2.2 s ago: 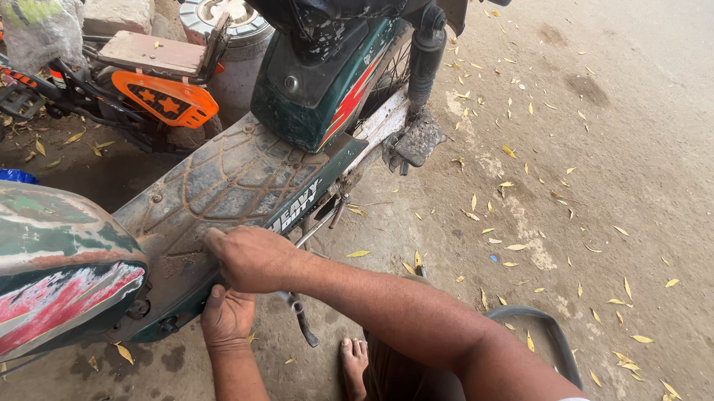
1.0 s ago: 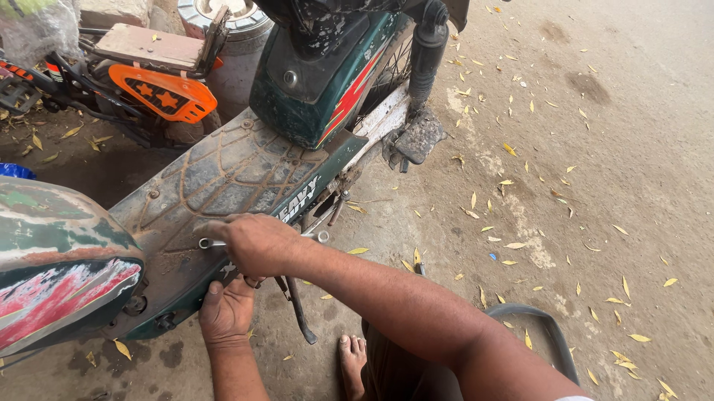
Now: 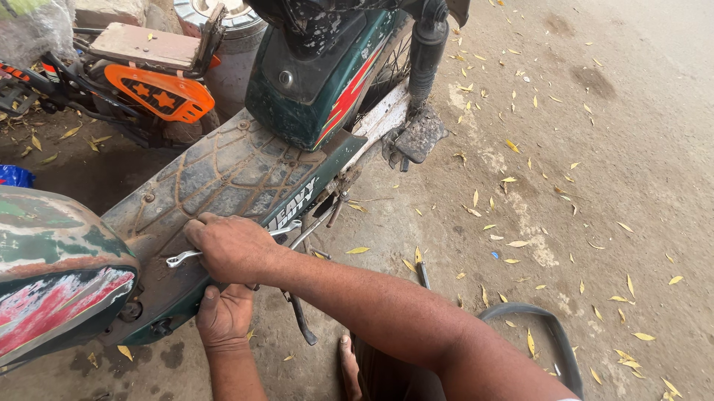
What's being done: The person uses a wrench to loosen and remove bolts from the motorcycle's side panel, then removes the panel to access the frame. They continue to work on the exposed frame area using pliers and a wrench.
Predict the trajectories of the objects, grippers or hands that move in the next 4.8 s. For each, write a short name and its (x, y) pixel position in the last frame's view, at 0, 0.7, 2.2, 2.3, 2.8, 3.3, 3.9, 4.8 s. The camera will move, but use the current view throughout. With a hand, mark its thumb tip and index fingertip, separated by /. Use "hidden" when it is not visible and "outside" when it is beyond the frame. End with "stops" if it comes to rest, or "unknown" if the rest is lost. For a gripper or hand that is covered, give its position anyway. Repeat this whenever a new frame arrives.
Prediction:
silver double-ended ring wrench: (234, 243) (237, 242) (232, 242) (232, 243) (237, 242) (235, 243) (249, 232) (247, 235)
right hand: (200, 251)/(201, 239) (202, 256)/(202, 241) (198, 253)/(199, 239) (200, 255)/(199, 238) (193, 262)/(202, 234) (194, 247)/(200, 236) (197, 253)/(215, 236) (197, 257)/(216, 236)

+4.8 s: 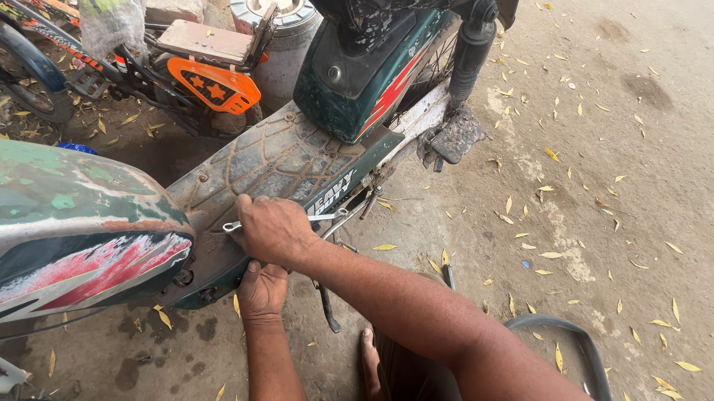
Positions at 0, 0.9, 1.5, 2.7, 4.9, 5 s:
silver double-ended ring wrench: (284, 221) (283, 221) (281, 222) (399, 181) hidden (258, 229)
left hand: (257, 265)/(249, 232) (257, 264)/(250, 229) (258, 265)/(249, 231) (266, 254)/(265, 231) (247, 218)/(258, 210) (233, 240)/(245, 233)
right hand: (238, 236)/(256, 219) (243, 235)/(251, 213) (249, 233)/(248, 226) (356, 179)/(358, 170) unknown

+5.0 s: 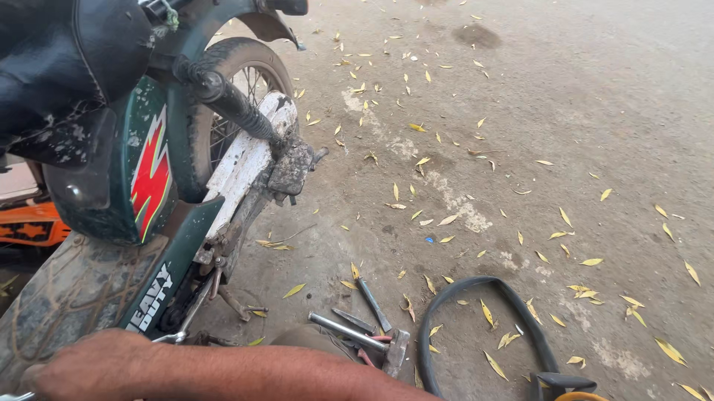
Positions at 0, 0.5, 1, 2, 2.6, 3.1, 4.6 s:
silver double-ended ring wrench: (95, 369) (145, 330) (102, 318) (146, 306) (180, 294) (160, 309) (201, 289)
left hand: (95, 382)/(113, 364) (168, 334)/(144, 314) (124, 302)/(117, 277) (144, 304)/(136, 260) (167, 274)/(162, 270) (135, 286)/(145, 256) (154, 286)/(148, 252)
right hand: (45, 397)/(42, 386) (129, 325)/(142, 313) (212, 255)/(219, 250) (203, 248)/(211, 240) (183, 297)/(181, 294) (148, 297)/(140, 301) (179, 277)/(181, 281)

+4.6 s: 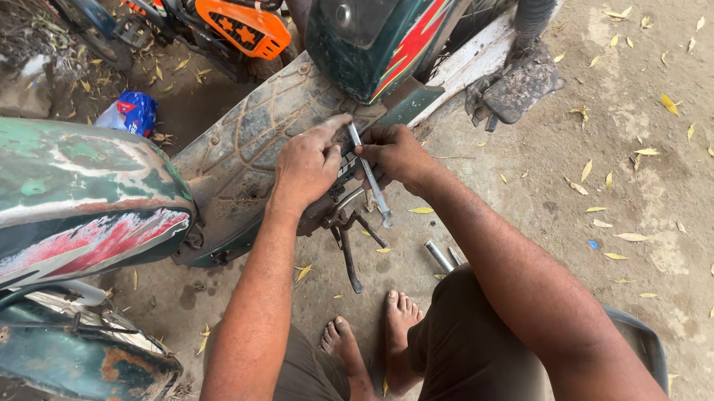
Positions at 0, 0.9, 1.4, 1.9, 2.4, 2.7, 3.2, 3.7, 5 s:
silver double-ended ring wrench: (368, 170) (384, 166) (360, 173) (414, 119) (365, 172) (370, 175) (403, 150) (398, 150) (433, 126)
left hand: (338, 147)/(346, 111) (337, 143)/(350, 115) (334, 143)/(346, 116) (336, 145)/(349, 115) (337, 132)/(348, 103) (333, 139)/(348, 95) (332, 138)/(338, 91) (330, 138)/(337, 89) (333, 136)/(341, 119)
right hand: (357, 149)/(354, 153) (371, 147)/(369, 151) (352, 144)/(345, 148) (386, 120)/(390, 115) (358, 146)/(355, 149) (361, 146)/(356, 147) (382, 139)/(384, 140) (374, 132)/(373, 129) (394, 118)/(398, 121)

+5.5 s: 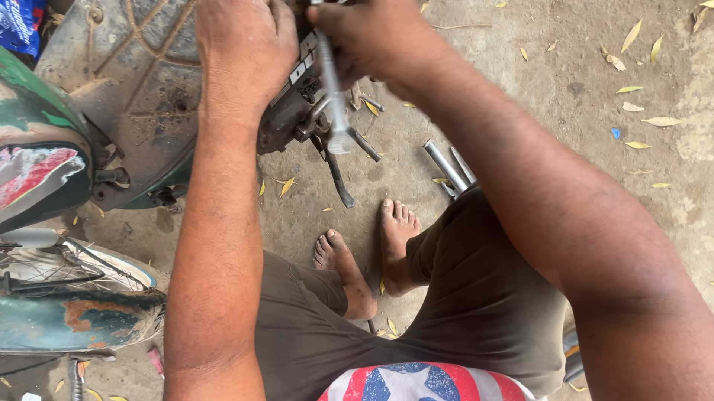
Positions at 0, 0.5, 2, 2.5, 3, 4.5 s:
silver double-ended ring wrench: (329, 72) hidden hidden (395, 1) (377, 36) outside
left hand: (277, 5)/(278, 18) (281, 5)/(277, 28) outside/(280, 11) outside outside (364, 44)/(366, 39)
right hand: (320, 9)/(323, 23) (375, 5)/(374, 12) unknown

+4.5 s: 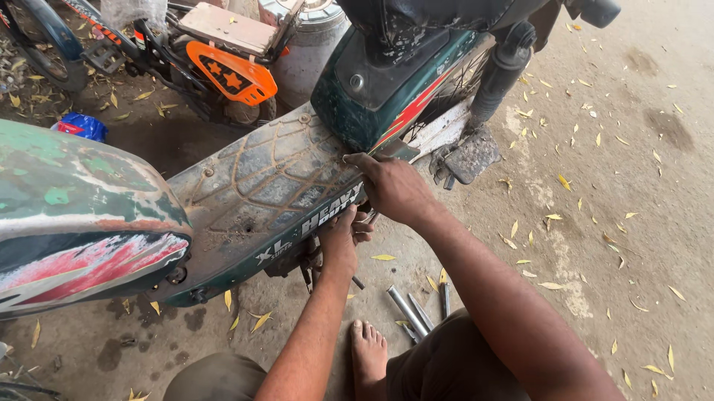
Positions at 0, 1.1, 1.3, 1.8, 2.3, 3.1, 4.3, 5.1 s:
silver double-ended ring wrench: (397, 175) (371, 208) (389, 210) (393, 204) (402, 176) (403, 173) (393, 186) (391, 188)
left hand: (354, 207)/(355, 204) (366, 211)/(372, 213) (367, 215)/(371, 216) (365, 217)/(370, 218) (356, 211)/(358, 205) (358, 214)/(360, 209) (363, 217)/(366, 214) (364, 219)/(368, 215)
right hand: (367, 179)/(351, 158) (353, 179)/(357, 159) (366, 181)/(363, 159) (366, 189)/(352, 157) (381, 172)/(357, 155) (376, 167)/(354, 154) (369, 181)/(351, 162) (373, 182)/(354, 159)

